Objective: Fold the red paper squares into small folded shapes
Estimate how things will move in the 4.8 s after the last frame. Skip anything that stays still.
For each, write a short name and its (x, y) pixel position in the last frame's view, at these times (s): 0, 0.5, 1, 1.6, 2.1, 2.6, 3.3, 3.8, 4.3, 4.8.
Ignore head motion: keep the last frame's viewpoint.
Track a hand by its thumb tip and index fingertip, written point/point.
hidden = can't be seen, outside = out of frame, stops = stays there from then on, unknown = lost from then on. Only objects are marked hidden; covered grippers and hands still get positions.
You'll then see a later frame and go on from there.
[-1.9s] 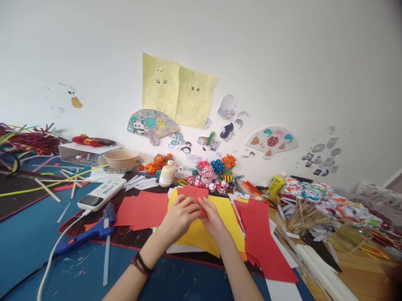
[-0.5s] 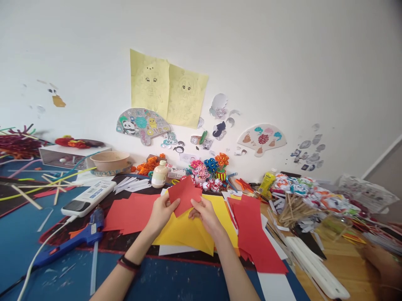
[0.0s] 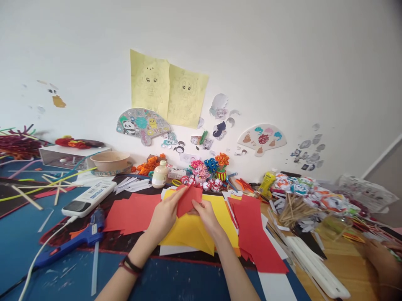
red paper square: (187, 201) (190, 203) (184, 212) (184, 213) (182, 213) (183, 215) (183, 216) (184, 214) (189, 208) (192, 202)
left hand: (176, 204)/(186, 187) (191, 212)/(192, 191) (187, 201)/(188, 198) (187, 201)/(188, 196) (187, 202)/(187, 197) (181, 195)/(184, 195) (183, 197)/(184, 201) (184, 198)/(183, 206) (186, 201)/(183, 211) (187, 202)/(185, 211)
right hand: (194, 199)/(189, 202) (197, 197)/(195, 205) (191, 200)/(191, 202) (193, 199)/(191, 201) (193, 200)/(190, 203) (193, 200)/(190, 204) (192, 201)/(191, 206) (195, 199)/(193, 203) (199, 196)/(197, 199) (204, 193)/(202, 195)

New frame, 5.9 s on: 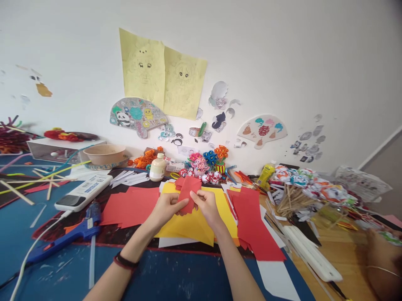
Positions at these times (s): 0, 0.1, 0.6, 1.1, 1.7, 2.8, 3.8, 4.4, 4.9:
left hand: (191, 201)/(187, 208) (193, 203)/(192, 209) (194, 205)/(192, 210) (194, 204)/(192, 210) (194, 205)/(191, 210) (197, 208)/(195, 215) (193, 197)/(192, 209) (189, 196)/(188, 203) (192, 199)/(190, 208)
right hand: (192, 192)/(197, 204) (192, 192)/(198, 204) (191, 193)/(198, 203) (190, 193)/(196, 204) (189, 194)/(194, 204) (197, 189)/(200, 200) (193, 195)/(191, 195) stops

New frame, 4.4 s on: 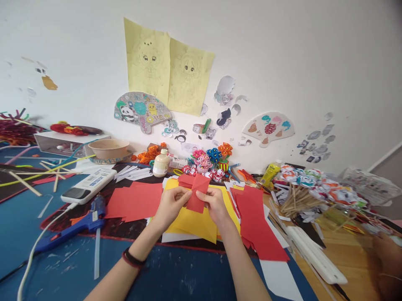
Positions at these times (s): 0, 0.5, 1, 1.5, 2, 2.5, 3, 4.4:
left hand: (193, 192)/(192, 200) (196, 196)/(194, 205) (195, 196)/(189, 207) (197, 202)/(192, 207) (196, 197)/(188, 212) (199, 199)/(190, 210) (192, 189)/(186, 207) (195, 194)/(192, 206)
right hand: (198, 193)/(195, 192) (197, 194)/(195, 195) (198, 193)/(198, 197) (200, 194)/(199, 195) (199, 194)/(198, 195) (202, 191)/(203, 196) (202, 190)/(201, 193) (203, 188)/(204, 190)

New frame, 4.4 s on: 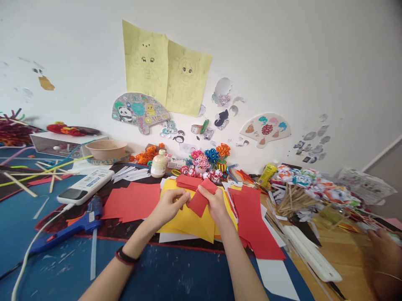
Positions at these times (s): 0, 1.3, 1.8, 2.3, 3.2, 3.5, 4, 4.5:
red paper square: (202, 197) (200, 198) (201, 197) (199, 201) (184, 202) (186, 197) (182, 202) (185, 198)
left hand: (192, 194)/(189, 206) (190, 194)/(186, 206) (190, 206)/(184, 209) (196, 201)/(190, 209) (174, 184)/(173, 188) (173, 183)/(172, 192) (176, 185)/(172, 198) (177, 185)/(173, 199)
right hand: (200, 188)/(201, 190) (198, 189)/(199, 190) (199, 188)/(200, 192) (194, 190)/(195, 194) (181, 214)/(186, 218) (183, 205)/(187, 210) (182, 208)/(186, 215) (184, 204)/(187, 214)

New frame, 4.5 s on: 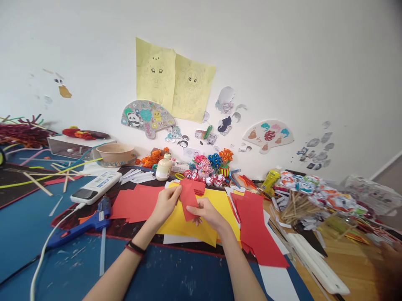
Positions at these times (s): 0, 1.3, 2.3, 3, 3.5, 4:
red paper square: (189, 200) (190, 194) (190, 197) (194, 198) (198, 195) (192, 197)
left hand: (182, 187)/(177, 201) (194, 205)/(191, 187) (187, 189)/(190, 187) (192, 197)/(192, 188) (193, 200)/(196, 190) (190, 194)/(190, 191)
right hand: (188, 206)/(190, 215) (193, 199)/(189, 201) (199, 195)/(194, 198) (195, 195)/(194, 193) (194, 199)/(192, 192) (198, 194)/(199, 187)

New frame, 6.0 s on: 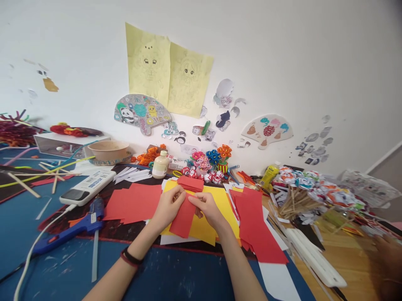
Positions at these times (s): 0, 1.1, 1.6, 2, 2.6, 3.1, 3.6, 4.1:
red paper square: (184, 217) (187, 218) (198, 209) (207, 199) (181, 199) (187, 216) (162, 193) (186, 192)
left hand: (186, 193)/(183, 201) (189, 200)/(185, 208) (189, 204)/(188, 211) (186, 201)/(187, 208) (175, 186)/(174, 188) (187, 193)/(183, 203) (153, 176)/(155, 183) (177, 188)/(175, 187)
right hand: (190, 197)/(193, 206) (192, 198)/(193, 208) (203, 189)/(201, 196) (213, 188)/(211, 191) (194, 195)/(193, 202) (187, 200)/(191, 210) (187, 204)/(186, 211) (187, 198)/(187, 186)

